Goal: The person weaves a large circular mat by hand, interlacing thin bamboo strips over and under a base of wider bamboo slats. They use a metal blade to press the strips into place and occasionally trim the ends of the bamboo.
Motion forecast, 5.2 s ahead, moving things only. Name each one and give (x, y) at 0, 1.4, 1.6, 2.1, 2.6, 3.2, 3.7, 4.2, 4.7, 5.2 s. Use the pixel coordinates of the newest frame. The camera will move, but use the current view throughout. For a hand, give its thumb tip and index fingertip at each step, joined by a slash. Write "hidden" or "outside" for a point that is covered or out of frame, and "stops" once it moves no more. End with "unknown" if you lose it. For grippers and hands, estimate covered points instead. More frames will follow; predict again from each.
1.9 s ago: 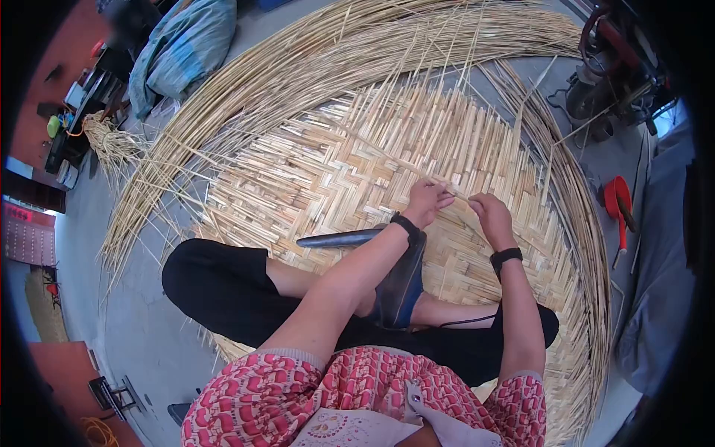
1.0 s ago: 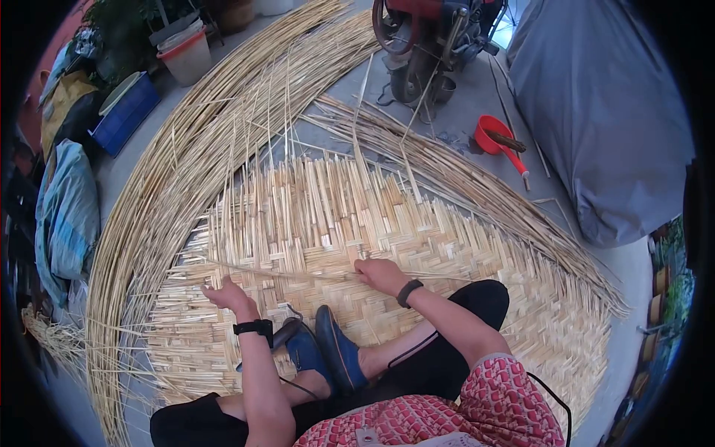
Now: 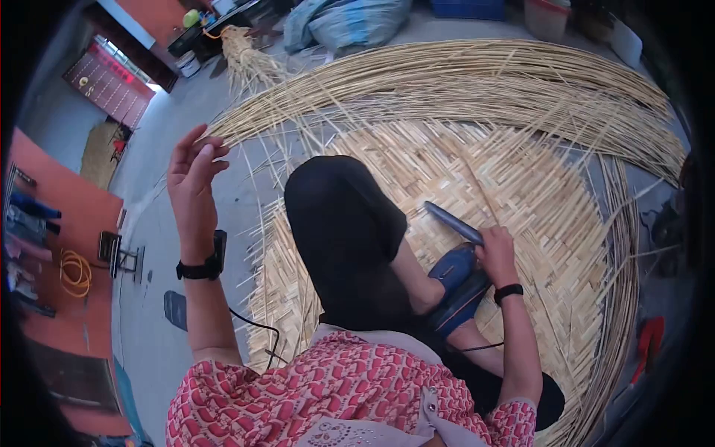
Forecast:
dark metal blade: (460, 228) hidden hidden (495, 252) stops
long flat bamboo strip: hidden (257, 151) (395, 155) (617, 216) (551, 169) (491, 181) (507, 168) (467, 167) (501, 160) (536, 210)
left hand: (207, 148)/(204, 126) (221, 106)/(233, 104) unknown
right hand: (481, 247)/(480, 233) (399, 168)/(437, 99) (388, 120)/(381, 108) (617, 294)/(597, 289) (583, 292)/(576, 294) (547, 281)/(548, 275) (542, 245)/(541, 249) (570, 213)/(570, 220) (555, 230)/(556, 224) (584, 288)/(583, 282)

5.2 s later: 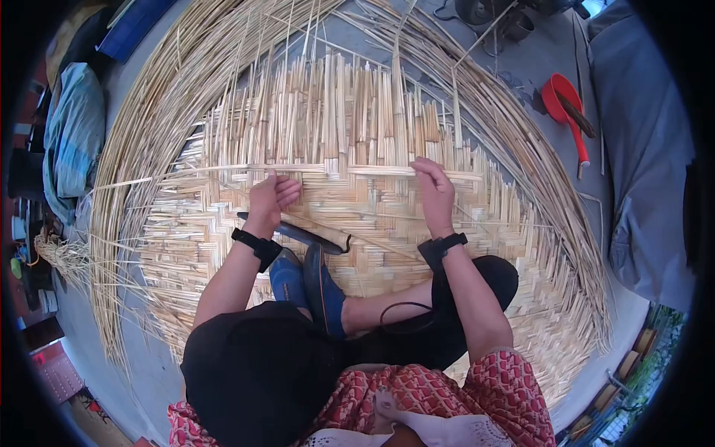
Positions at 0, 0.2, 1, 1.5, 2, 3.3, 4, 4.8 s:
long flat bamboo strip: (285, 169) (288, 168) (282, 163) (275, 166) (304, 166) (304, 167) (333, 163) (333, 163)
left hand: (284, 167)/(289, 171) (371, 170)/(354, 150) (360, 134)/(372, 136) (352, 140)/(352, 135) (361, 184)/(378, 159) (365, 166)/(367, 146) (452, 184)/(456, 181) (446, 188)/(457, 162)
right hand: (418, 170)/(411, 166) (409, 154)/(400, 150) (410, 129)/(406, 116) (403, 152)/(408, 149) (458, 178)/(463, 176) (457, 171)/(458, 161) (492, 156)/(500, 152) (468, 141)/(467, 148)

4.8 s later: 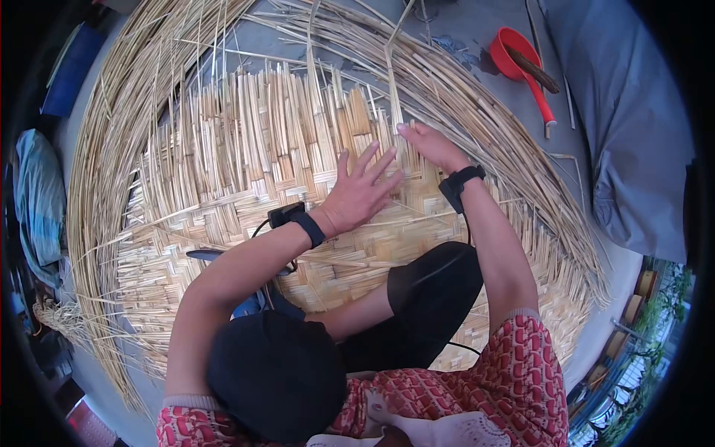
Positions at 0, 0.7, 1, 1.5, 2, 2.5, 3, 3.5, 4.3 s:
long flat bamboo strip: (235, 198) (155, 234) (132, 230) (195, 114) (180, 185) (144, 229) (152, 134) (149, 198) (150, 231)
left hand: (382, 188)/(389, 156) (173, 225)/(185, 217) (118, 219)/(128, 207) (207, 185)/(204, 183) (192, 169)/(197, 163) (164, 221)/(161, 217) (189, 172)/(188, 161) (169, 201)/(168, 178) (157, 237)/(156, 230)
right hand: (399, 128)/(405, 133) (243, 214)/(232, 202) (223, 211)/(215, 201) (228, 181)/(228, 169) (221, 182)/(215, 175) (203, 197)/(197, 189) (204, 205)/(213, 207) (199, 199)/(199, 195) (214, 189)/(228, 179)

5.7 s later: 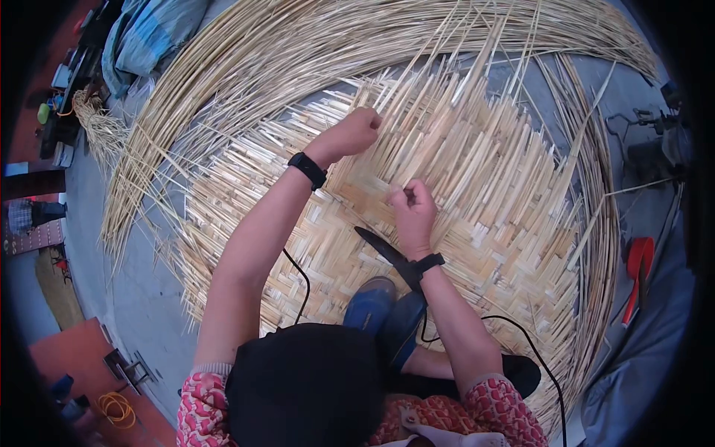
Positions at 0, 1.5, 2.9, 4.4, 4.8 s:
dark metal blade: (390, 254) (390, 254) (390, 254) (403, 263) (404, 264)
long flat bamboo strip: (374, 184) (329, 126) (346, 177) hidden hidden
left hand: (371, 139)/(370, 129) (338, 133)/(340, 128) (331, 175)/(326, 168) (353, 130)/(355, 124) (361, 134)/(364, 111)
right hand: (393, 189)/(401, 196) (340, 165)/(344, 162) (541, 348)/(539, 341) (441, 320)/(440, 314) (458, 302)/(459, 295)

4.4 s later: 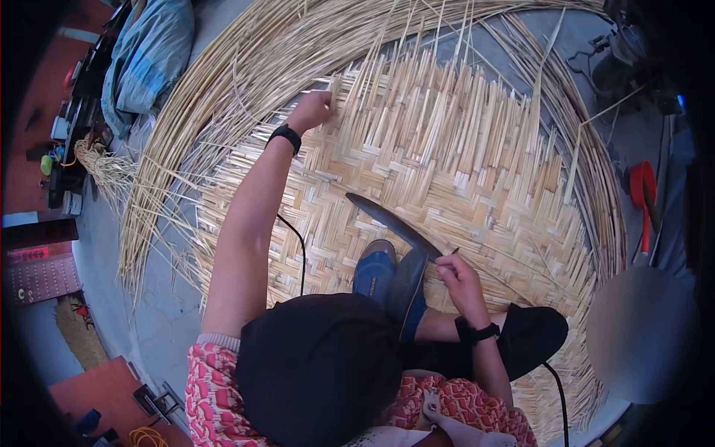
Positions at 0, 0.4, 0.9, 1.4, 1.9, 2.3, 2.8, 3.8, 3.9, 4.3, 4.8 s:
dark metal blade: (397, 225) (398, 225) (402, 227) (402, 227) (402, 227) (383, 213) (387, 210) (387, 218) (386, 219) (389, 228) (306, 164)
thin bamboo strip: (436, 236) (436, 236) (490, 225) (444, 182) (418, 180) stops
wide flat bamboo strip piece: hidden hidden hidden hidden hidden (174, 197) (154, 199) (175, 191) (173, 189) (174, 184) (147, 179)
left hand: (329, 116)/(330, 112) (337, 118)/(335, 100) (397, 192)/(401, 181) (382, 187)/(380, 179) (242, 306)/(241, 306) (247, 213)/(246, 213) (228, 210)/(227, 211) (240, 197)/(245, 199) (241, 199)/(246, 201) (220, 186)/(222, 193) (176, 187)/(173, 186)
right hand: (442, 268)/(440, 262) (455, 247)/(454, 240) (453, 214)/(453, 208) (451, 213)/(452, 207) (439, 245)/(436, 230) (408, 246)/(405, 225) (408, 239)/(402, 220) (413, 251)/(407, 236) (411, 252)/(403, 236) (409, 259)/(396, 242) (280, 208)/(274, 188)

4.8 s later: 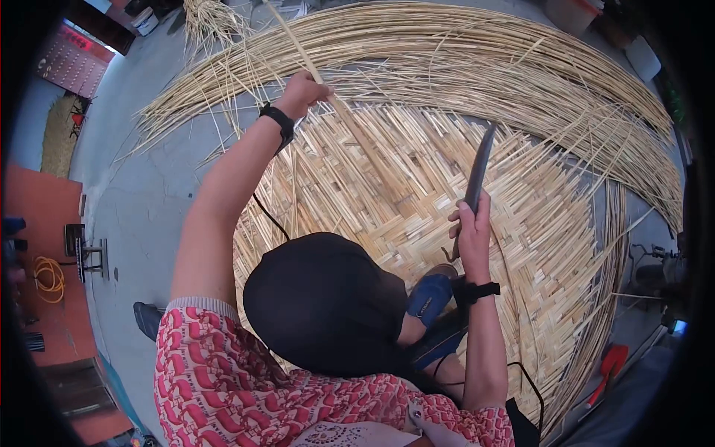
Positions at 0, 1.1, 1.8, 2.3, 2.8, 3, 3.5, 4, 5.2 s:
dark metal blade: (475, 184) (341, 122) (383, 145) (483, 264) stops
wide flat bamboo strip piece: (299, 50) (300, 65) (353, 10) (566, 399) (575, 388) (578, 405) outside (620, 363) (574, 314)
left hand: (335, 88)/(329, 83) (317, 84)/(322, 87) (390, 32)/(391, 23) (583, 291)/(585, 300) (543, 237)/(537, 237) (553, 243)/(550, 245) (552, 246)/(549, 245) (554, 250)/(548, 247) (574, 266)/(578, 251)
right hand: (460, 207)/(464, 187) (362, 120)/(352, 114) (401, 151)/(395, 136) (580, 344)/(599, 330) (540, 412)/(543, 407) (539, 429)/(545, 423) outside (578, 381)/(573, 378) (568, 282)/(572, 272)

